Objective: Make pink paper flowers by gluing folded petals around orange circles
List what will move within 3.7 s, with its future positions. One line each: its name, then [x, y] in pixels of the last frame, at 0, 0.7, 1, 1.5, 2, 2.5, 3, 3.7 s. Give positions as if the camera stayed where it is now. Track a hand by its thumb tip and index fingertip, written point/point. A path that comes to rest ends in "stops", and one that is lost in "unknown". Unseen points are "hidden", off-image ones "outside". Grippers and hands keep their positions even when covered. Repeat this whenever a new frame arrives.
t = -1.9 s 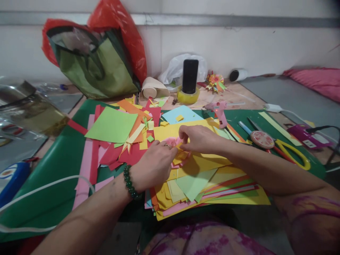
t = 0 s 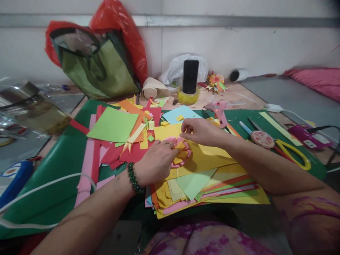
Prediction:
left hand: [170, 160]/[176, 157] [164, 156]/[171, 155] [164, 155]/[171, 154] [164, 155]/[170, 154] [165, 154]/[171, 152] [160, 150]/[168, 149] [162, 152]/[169, 153] [164, 150]/[170, 151]
right hand: [182, 135]/[183, 134] [183, 149]/[182, 152] [185, 148]/[183, 151] [187, 149]/[185, 153] [190, 132]/[182, 134] [192, 143]/[181, 140] [193, 144]/[175, 133] [198, 146]/[189, 139]

